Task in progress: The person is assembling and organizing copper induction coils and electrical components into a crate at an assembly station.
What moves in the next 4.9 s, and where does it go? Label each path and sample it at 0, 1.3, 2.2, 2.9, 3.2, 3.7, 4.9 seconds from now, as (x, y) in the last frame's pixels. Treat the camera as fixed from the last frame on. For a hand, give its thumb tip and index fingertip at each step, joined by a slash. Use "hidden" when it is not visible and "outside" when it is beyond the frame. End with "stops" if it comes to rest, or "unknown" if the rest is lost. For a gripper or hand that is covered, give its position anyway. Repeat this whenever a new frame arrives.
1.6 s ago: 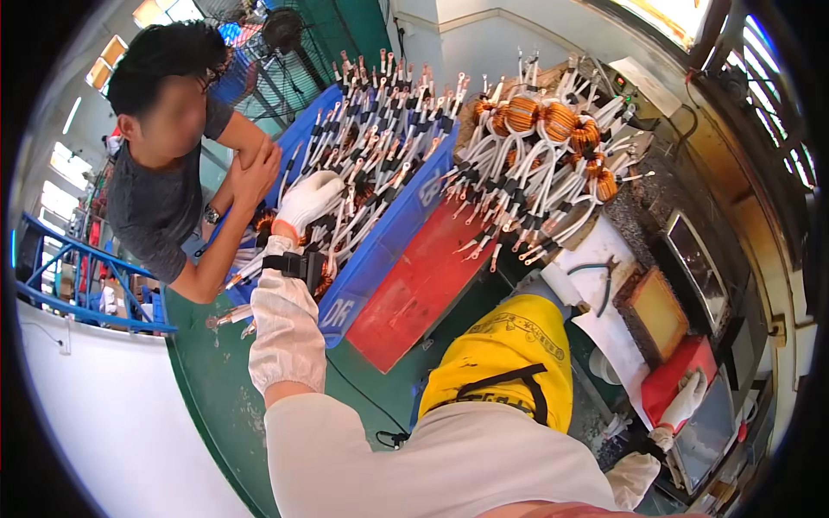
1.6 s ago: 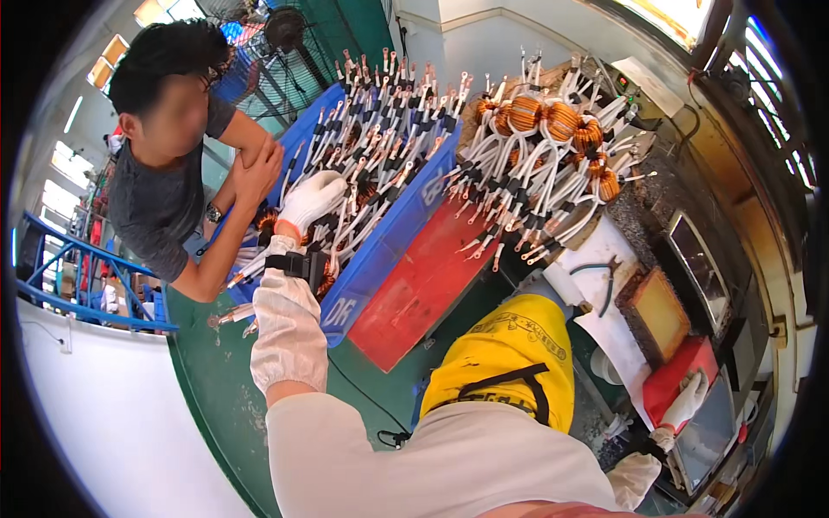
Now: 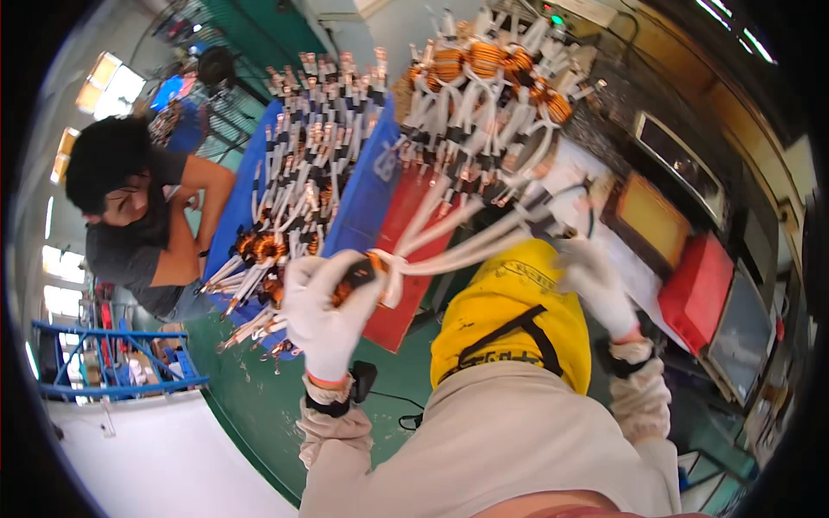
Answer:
copper toroidal coil with white leads: (360, 277) (524, 286) (524, 281) (521, 277) (528, 287) (530, 290) (531, 296)
left hand: (369, 280)/(355, 259) (530, 284)/(523, 285) (530, 278)/(520, 281) (526, 271)/(523, 271) (538, 284)/(529, 282) (538, 287)/(529, 285) (543, 293)/(531, 294)
right hand: (570, 273)/(565, 249) (586, 289)/(578, 283) (609, 273)/(604, 265) (607, 285)/(603, 276) (619, 272)/(610, 267) (627, 268)/(605, 271) (641, 280)/(620, 280)

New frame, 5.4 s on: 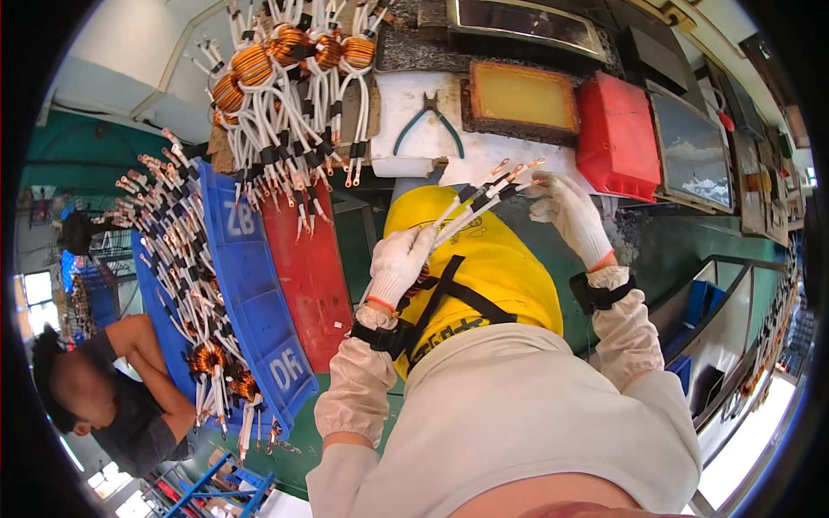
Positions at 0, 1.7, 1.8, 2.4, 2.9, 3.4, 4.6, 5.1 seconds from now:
copper toroidal coil with white leads: (427, 243) (440, 243) (442, 242) (435, 248) (413, 261) (416, 241) (434, 213) (492, 198)
left hand: (430, 228)/(428, 238) (444, 237)/(430, 252) (446, 237)/(430, 253) (442, 242)/(434, 239) (414, 297)/(397, 293) (407, 243)/(401, 242) (359, 255)/(353, 239) (435, 209)/(435, 191)
right hand: (557, 180)/(535, 178) (540, 212)/(540, 192) (539, 201)/(539, 172) (456, 251)/(437, 222) (453, 262)/(435, 238) (450, 233)/(439, 219) (441, 232)/(431, 184) (493, 220)/(496, 158)

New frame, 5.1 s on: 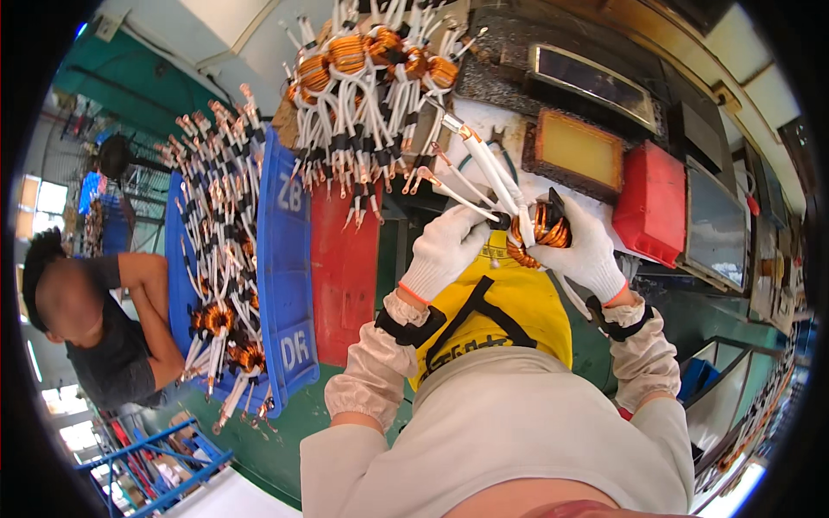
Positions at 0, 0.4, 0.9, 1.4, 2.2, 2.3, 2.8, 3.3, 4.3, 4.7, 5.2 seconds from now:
copper toroidal coil with white leads: (538, 231) (559, 243) (559, 256) (545, 264) (652, 208) (658, 212) (707, 167) (684, 201) (667, 195) (669, 185) (667, 183)
left hand: (485, 229)/(488, 214) (517, 225)/(521, 213) (525, 233)/(535, 213) (517, 239)/(525, 223) (582, 155)/(590, 168) (584, 160)/(595, 170) (649, 262)/(647, 259) (623, 261)/(620, 254) (595, 127)/(580, 128) (648, 163)/(651, 145) (640, 169)/(638, 154)
right hand: (535, 250)/(548, 196) (563, 256)/(563, 214) (571, 258)/(558, 228) (552, 269)/(541, 238) (650, 231)/(661, 192) (654, 232)/(669, 192) (710, 173)/(718, 163) (683, 217)/(697, 178) (668, 212)/(680, 175) (665, 203)/(675, 166) (666, 201)/(672, 163)

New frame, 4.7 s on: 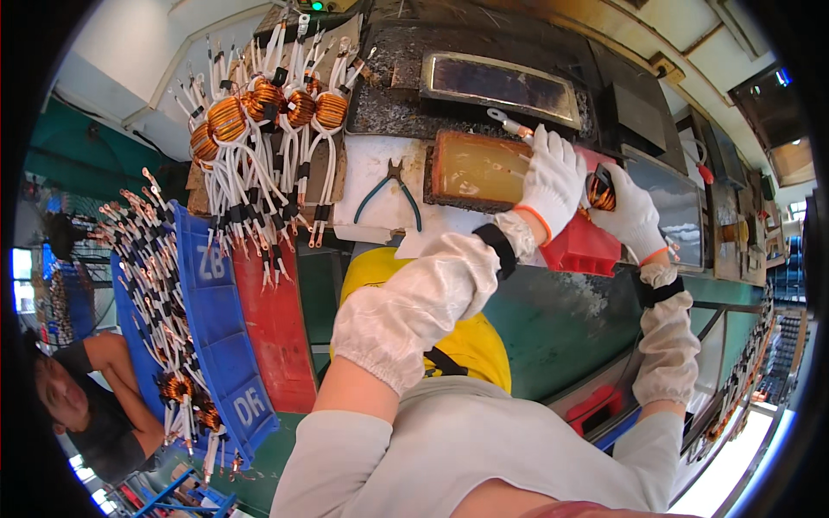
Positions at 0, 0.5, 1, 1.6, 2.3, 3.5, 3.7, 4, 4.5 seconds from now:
copper toroidal coil with white leads: (598, 189) (596, 187) (604, 190) (593, 192) (591, 191) (597, 193) (596, 193) (595, 187) (588, 157)
left hand: (571, 169)/(574, 147) (564, 175)/(561, 158) (570, 194)/(573, 165) (555, 188)/(552, 162) (551, 183)/(551, 168) (560, 175)/(559, 151) (556, 173)/(550, 144) (552, 183)/(550, 169) (395, 234)/(395, 227)
right hand: (596, 210)/(604, 167) (597, 207)/(600, 165) (601, 209)/(610, 165) (596, 209)/(602, 169) (593, 207)/(599, 169) (599, 211)/(600, 156) (599, 210)/(600, 158) (597, 200)/(605, 149) (590, 164)/(593, 122)

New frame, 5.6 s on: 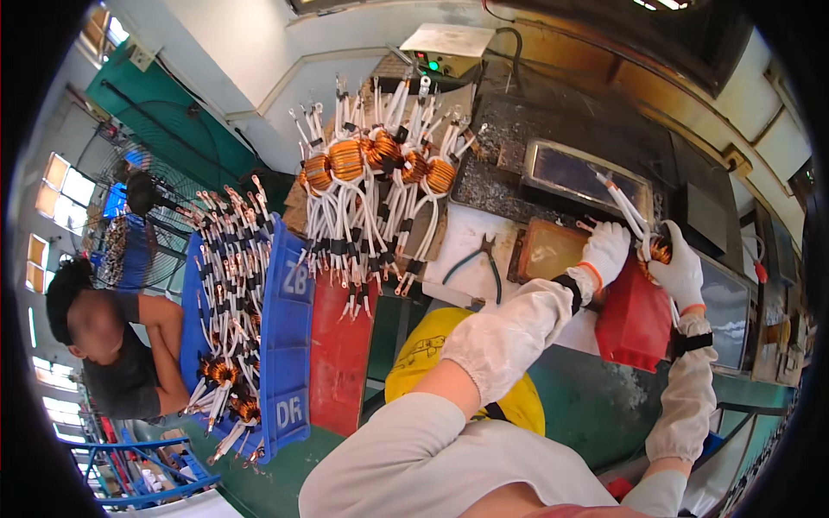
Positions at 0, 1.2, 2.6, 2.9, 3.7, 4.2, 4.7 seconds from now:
copper toroidal coil with white leads: (655, 250) (652, 250) (648, 245) (650, 244) (649, 236) stops
left hand: (619, 243)/(618, 236) (619, 247)/(626, 235) (619, 257)/(624, 230) (560, 279)/(570, 249) (350, 342)/(331, 331) unknown
right hand: (656, 263)/(668, 221) (647, 263)/(663, 240) (645, 248)/(664, 236) (643, 240)/(665, 236) (637, 238)/(661, 225) (638, 238)/(659, 225) (644, 234)/(662, 226)

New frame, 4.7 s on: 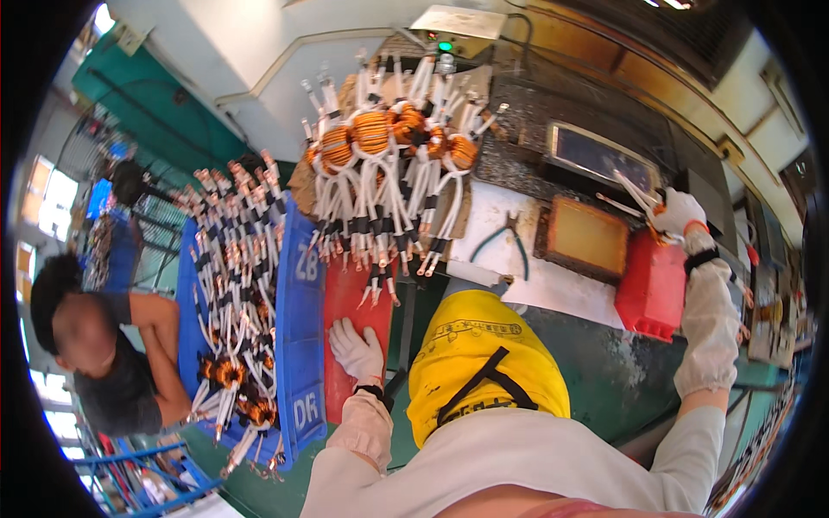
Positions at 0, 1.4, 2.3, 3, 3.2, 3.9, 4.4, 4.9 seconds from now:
left hand: (365, 330)/(345, 320) (390, 142)/(341, 121) (483, 235)/(473, 211) (481, 234)/(474, 214) (486, 235)/(476, 214) (478, 233)/(472, 213) stops

